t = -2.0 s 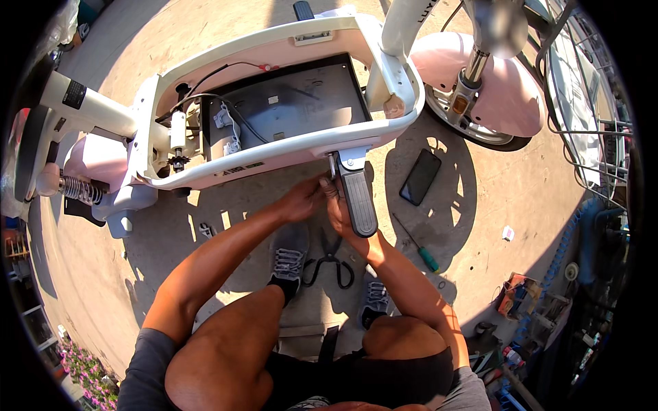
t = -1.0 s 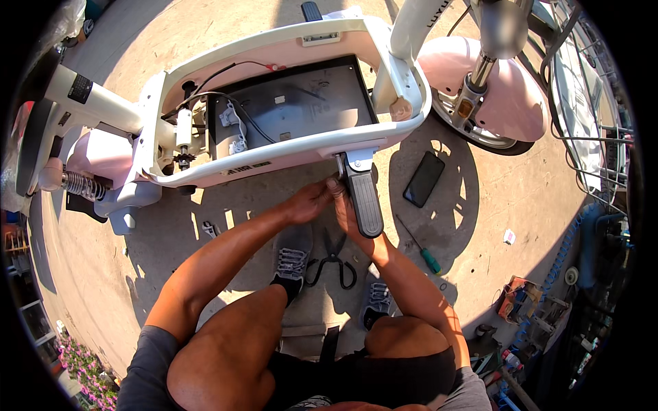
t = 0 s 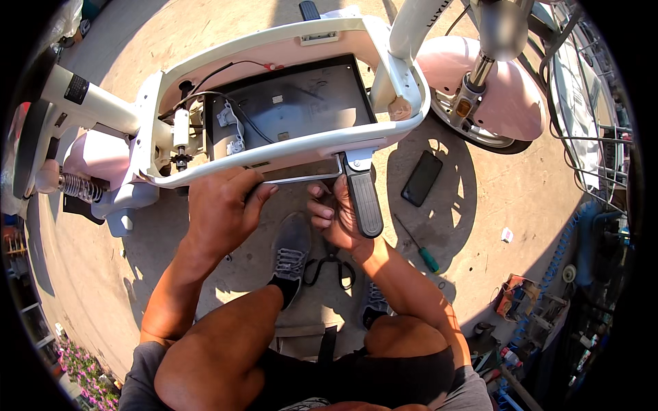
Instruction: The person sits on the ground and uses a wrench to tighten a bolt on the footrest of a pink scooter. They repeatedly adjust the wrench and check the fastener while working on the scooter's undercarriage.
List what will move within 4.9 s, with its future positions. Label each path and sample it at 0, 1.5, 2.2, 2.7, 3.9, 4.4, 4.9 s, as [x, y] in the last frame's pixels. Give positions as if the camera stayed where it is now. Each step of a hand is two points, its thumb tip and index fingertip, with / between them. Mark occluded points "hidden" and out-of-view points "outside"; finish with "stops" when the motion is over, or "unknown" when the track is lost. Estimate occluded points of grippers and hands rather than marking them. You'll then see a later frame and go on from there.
silver L-shaped hex wrench: [291, 180] [321, 187] [338, 173] [337, 172] [307, 185] [297, 184] [295, 182]
left hand: [273, 189]/[259, 187] [312, 198]/[314, 197] [341, 191]/[342, 184] [345, 193]/[349, 188] [309, 194]/[308, 186] [288, 203]/[272, 196] [289, 191]/[268, 192]
right hand: [347, 177]/[318, 177] [342, 181]/[327, 177] [338, 182]/[338, 177] [337, 180]/[336, 177] [322, 178]/[314, 172] [323, 174]/[302, 176] [322, 173]/[295, 181]

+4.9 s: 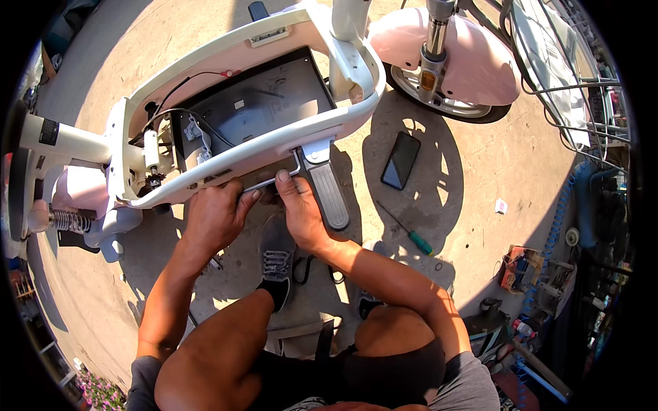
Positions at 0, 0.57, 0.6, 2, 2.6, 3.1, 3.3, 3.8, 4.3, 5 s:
silver L-shaped hex wrench: [261, 185] [293, 180] [294, 180] [303, 171] [303, 170] [304, 168] [302, 167] [287, 168] [308, 166] [311, 166]
left hand: [256, 194]/[237, 198] [281, 192]/[286, 181] [282, 192]/[288, 181] [324, 190]/[331, 182] [330, 193]/[336, 183] [338, 193]/[345, 181] [338, 191]/[344, 179] [331, 190]/[333, 183] [327, 154]/[323, 155] [334, 163]/[337, 168]
right hand: [284, 172]/[262, 183] [284, 185]/[275, 181] [285, 186]/[278, 181] [299, 179]/[309, 174] [308, 179]/[309, 171] [318, 179]/[318, 169] [318, 177]/[319, 167] [310, 178]/[311, 169] [310, 177]/[312, 164] [308, 181]/[317, 165]

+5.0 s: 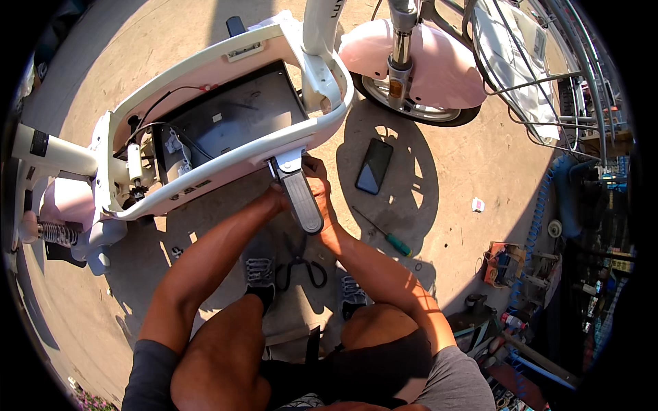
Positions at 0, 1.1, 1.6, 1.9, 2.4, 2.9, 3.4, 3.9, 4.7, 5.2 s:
silver L-shaped hex wrench: [275, 175] [255, 176] [254, 177] [259, 176] [263, 176] [262, 180] [260, 181] [259, 181] [254, 183] [258, 206]
left hand: [299, 169]/[302, 174] [289, 196]/[289, 188] [288, 201]/[288, 193] [290, 199]/[290, 191] [288, 199]/[288, 192] [281, 200]/[281, 194] [273, 199]/[274, 192] [263, 200]/[267, 191] [257, 200]/[261, 189] [271, 223]/[273, 215]
right hand: [272, 189]/[279, 173] [258, 196]/[262, 185] [250, 185]/[255, 175] [254, 182]/[257, 179] [248, 181]/[252, 183] [244, 182]/[246, 192] [241, 182]/[241, 197] [238, 184]/[239, 194] [236, 184]/[232, 194] [250, 215]/[250, 210]

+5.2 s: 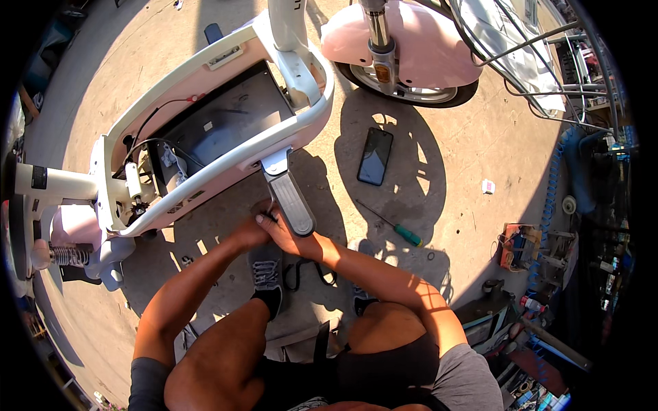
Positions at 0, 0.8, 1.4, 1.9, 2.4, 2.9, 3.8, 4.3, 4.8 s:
silver L-shaped hex wrench: [270, 207] [328, 184] [340, 155] [341, 149] [330, 159] [302, 171] [332, 160] [339, 153] [339, 152]
left hand: [286, 223]/[287, 215] [271, 198]/[285, 190] [272, 170]/[293, 167] [277, 168]/[293, 161] [279, 167]/[295, 164] [281, 166]/[295, 171] [282, 165]/[298, 169] [283, 166]/[297, 166] [293, 166]/[296, 167]
right hand: [262, 217]/[262, 212] [335, 189]/[333, 185] [335, 166]/[327, 158] [332, 161]/[328, 154] [318, 171]/[338, 158] [302, 177]/[300, 169] [315, 171]/[330, 159] [322, 168]/[336, 150] [321, 166]/[335, 149]

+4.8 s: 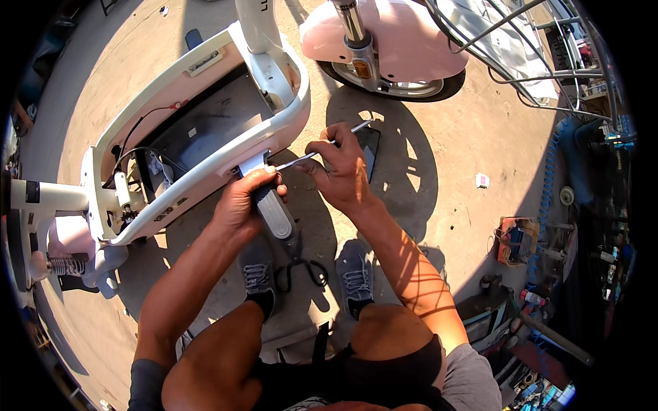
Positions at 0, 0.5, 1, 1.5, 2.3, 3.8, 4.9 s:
silver L-shaped hex wrench: [317, 152] [310, 154] [308, 156] [281, 178] [300, 165] [309, 156] [284, 178]
right hand: [298, 167]/[312, 149] [295, 169]/[310, 150] [313, 156]/[326, 143] [274, 187]/[277, 180] [290, 173]/[296, 165] [297, 164]/[314, 151] [279, 182]/[276, 177]

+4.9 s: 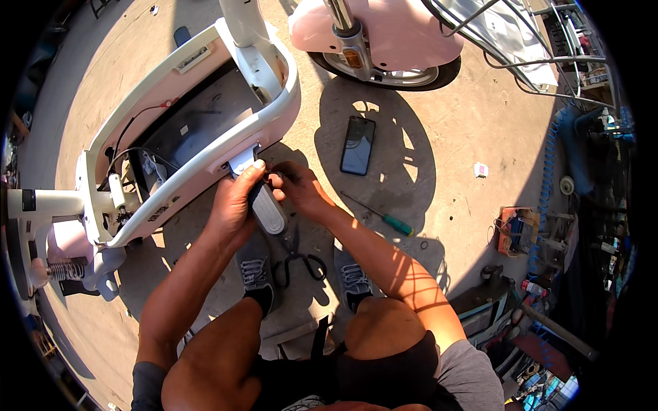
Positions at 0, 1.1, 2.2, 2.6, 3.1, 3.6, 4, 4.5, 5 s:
silver L-shaped hex wrench: [278, 173] [307, 155] [301, 149] [298, 150] [263, 163] [277, 172] [278, 173] [295, 160] [304, 153]
left hand: [257, 162]/[266, 170] [264, 174]/[267, 165] [261, 174]/[268, 167] [262, 172]/[270, 172] [266, 169]/[273, 183] [263, 169]/[270, 172] stops
right hand: [273, 176]/[271, 171] [302, 160]/[317, 148] [298, 156]/[312, 144] [303, 144]/[318, 133] [266, 172]/[266, 184] [274, 175]/[271, 173] [275, 175]/[273, 175] [291, 165]/[303, 159] [301, 159]/[318, 149]

